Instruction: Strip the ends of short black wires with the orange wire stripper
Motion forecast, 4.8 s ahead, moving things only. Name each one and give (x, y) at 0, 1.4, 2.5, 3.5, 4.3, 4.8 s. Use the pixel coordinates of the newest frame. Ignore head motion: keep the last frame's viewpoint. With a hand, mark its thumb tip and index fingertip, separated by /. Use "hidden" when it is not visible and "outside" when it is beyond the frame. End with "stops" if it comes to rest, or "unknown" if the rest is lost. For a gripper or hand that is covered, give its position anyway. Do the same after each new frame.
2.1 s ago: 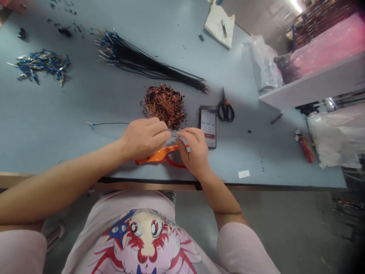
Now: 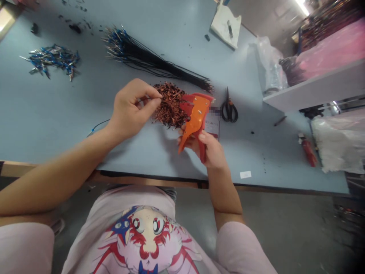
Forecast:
orange wire stripper: (196, 122) (191, 131) (189, 130) (191, 129) (159, 151) (169, 152)
short black wire with blue connector: (109, 120) (121, 123) (119, 119) (120, 119) (104, 107) (137, 121)
left hand: (160, 99)/(160, 101) (164, 114)/(168, 116) (164, 113)/(167, 116) (164, 117)/(165, 121) (156, 103)/(158, 108) (176, 139)/(172, 142)
right hand: (197, 132)/(182, 130) (194, 141)/(178, 144) (190, 141)/(178, 143) (189, 137)/(182, 147) (160, 161)/(163, 146) (182, 141)/(181, 144)

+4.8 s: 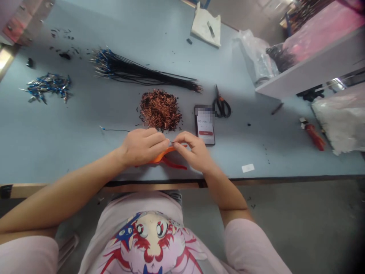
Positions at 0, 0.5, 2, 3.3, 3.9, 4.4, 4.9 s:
orange wire stripper: (161, 155) (161, 155) (183, 123) (173, 135) (172, 134) (175, 126) (175, 128)
short black wire with blue connector: (128, 131) (108, 102) (125, 95) (124, 145) (126, 146) (146, 123) (145, 121)
left hand: (167, 143)/(164, 145) (133, 106)/(134, 110) (136, 95)/(128, 99) (164, 133)/(171, 134) (166, 135)/(171, 137) (152, 124)/(157, 124) (150, 122)/(150, 123)
right hand: (174, 143)/(174, 147) (196, 134)/(197, 139) (185, 144)/(175, 133) (182, 135)/(170, 149) (182, 136)/(177, 152) (189, 128)/(175, 137) (177, 138)/(171, 136)

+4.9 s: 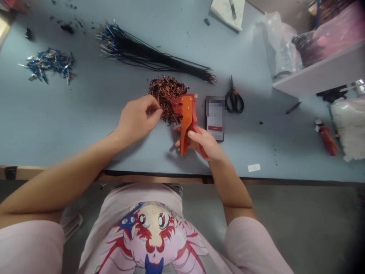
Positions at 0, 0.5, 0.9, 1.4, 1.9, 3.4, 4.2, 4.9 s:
orange wire stripper: (188, 120) (192, 121) (193, 123) (191, 125) (192, 124) (180, 123) (179, 142) (179, 142)
short black wire with blue connector: (153, 110) (112, 126) (120, 123) (120, 123) (120, 121) (95, 117) (134, 122) (118, 116)
left hand: (158, 112)/(158, 112) (154, 100)/(157, 100) (161, 107)/(163, 109) (162, 109)/(164, 113) (161, 110)/(164, 113) (146, 89)/(149, 96) (177, 135)/(171, 135) unknown
right hand: (187, 131)/(179, 129) (187, 136)/(178, 130) (187, 139)/(176, 134) (184, 139)/(176, 142) (185, 138)/(179, 143) (183, 137)/(184, 128) (186, 133)/(181, 137) (189, 128)/(184, 129)

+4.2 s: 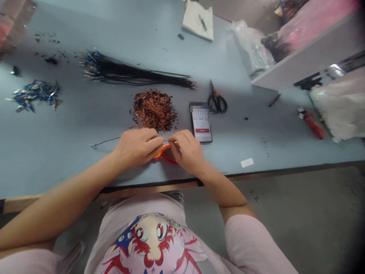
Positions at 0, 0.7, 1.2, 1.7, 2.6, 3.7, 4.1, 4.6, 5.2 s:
orange wire stripper: (163, 151) (163, 151) (158, 152) (160, 144) (169, 136) (170, 137) (171, 135) (172, 133) (151, 158)
short black wire with blue connector: (119, 138) (101, 135) (84, 132) (82, 136) (101, 145) (100, 147) (98, 149) (96, 148) (84, 138)
right hand: (171, 141)/(167, 144) (174, 135)/(170, 136) (162, 153)/(166, 145) (170, 156)/(164, 145) (172, 148)/(163, 142) (169, 147)/(166, 148) (166, 146)/(171, 152) (174, 145)/(165, 142) (159, 163)/(155, 147)

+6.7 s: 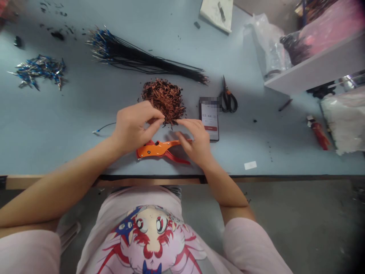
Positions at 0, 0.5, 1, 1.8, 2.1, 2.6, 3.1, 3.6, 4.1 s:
orange wire stripper: (160, 149) (160, 149) (160, 149) (158, 149) (162, 147) (180, 127) (184, 128) stops
short black wire with blue connector: (115, 123) (126, 130) (125, 126) (92, 126) (95, 128) (105, 129) (113, 130) stops
left hand: (161, 118)/(163, 122) (172, 134)/(173, 136) unknown
right hand: (179, 132)/(175, 123) (179, 134)/(178, 137) (178, 139)/(177, 143) (167, 166)/(163, 138) (174, 155)/(167, 145) (180, 134)/(170, 137) (185, 134)/(171, 139) (184, 136)/(173, 142) (182, 138)/(175, 145)

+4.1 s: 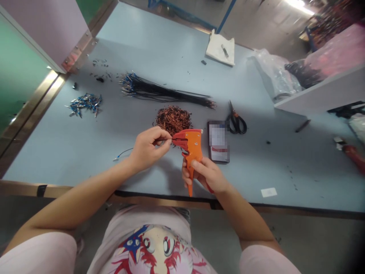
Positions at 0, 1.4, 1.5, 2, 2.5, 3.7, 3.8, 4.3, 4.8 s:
orange wire stripper: (193, 154) (171, 168) (177, 167) (177, 167) (177, 167) (193, 143) (192, 146) (192, 154) (189, 154)
short black wire with blue connector: (132, 148) (135, 144) (139, 145) (143, 146) (153, 135) (139, 160) stops
left hand: (168, 140)/(170, 144) (172, 146)/(174, 149) (175, 152)/(176, 153) (176, 156)/(172, 158) (163, 135)/(164, 137) (175, 145)/(177, 147) (176, 146)/(177, 147) (181, 153)/(184, 153) (180, 153)/(185, 153)
right hand: (190, 161)/(184, 166) (178, 169)/(179, 157) (187, 160)/(189, 150) (197, 154)/(192, 155) (194, 152)/(186, 141) (201, 152)/(180, 155) (198, 155)/(179, 158) (205, 164)/(183, 169) (200, 161)/(185, 170)

